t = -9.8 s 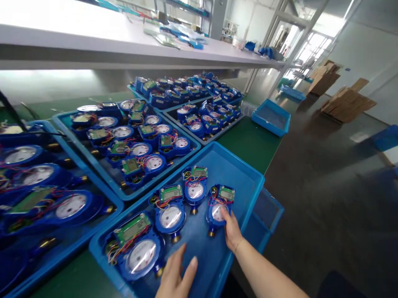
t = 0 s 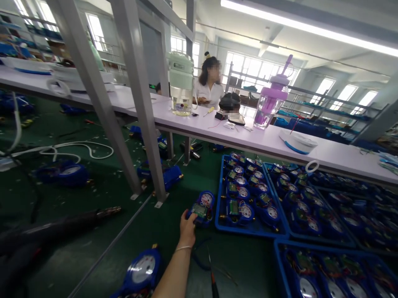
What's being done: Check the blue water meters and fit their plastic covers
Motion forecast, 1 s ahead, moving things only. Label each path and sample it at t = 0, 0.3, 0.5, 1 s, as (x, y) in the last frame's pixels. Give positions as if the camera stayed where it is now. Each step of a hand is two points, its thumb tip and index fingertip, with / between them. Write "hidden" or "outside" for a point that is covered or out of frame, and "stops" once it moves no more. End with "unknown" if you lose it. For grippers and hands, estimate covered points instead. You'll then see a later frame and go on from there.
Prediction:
blue water meter: (203, 208) (215, 261) outside outside
left hand: (194, 209)/(192, 208) (196, 264)/(190, 237) outside/(217, 275) outside

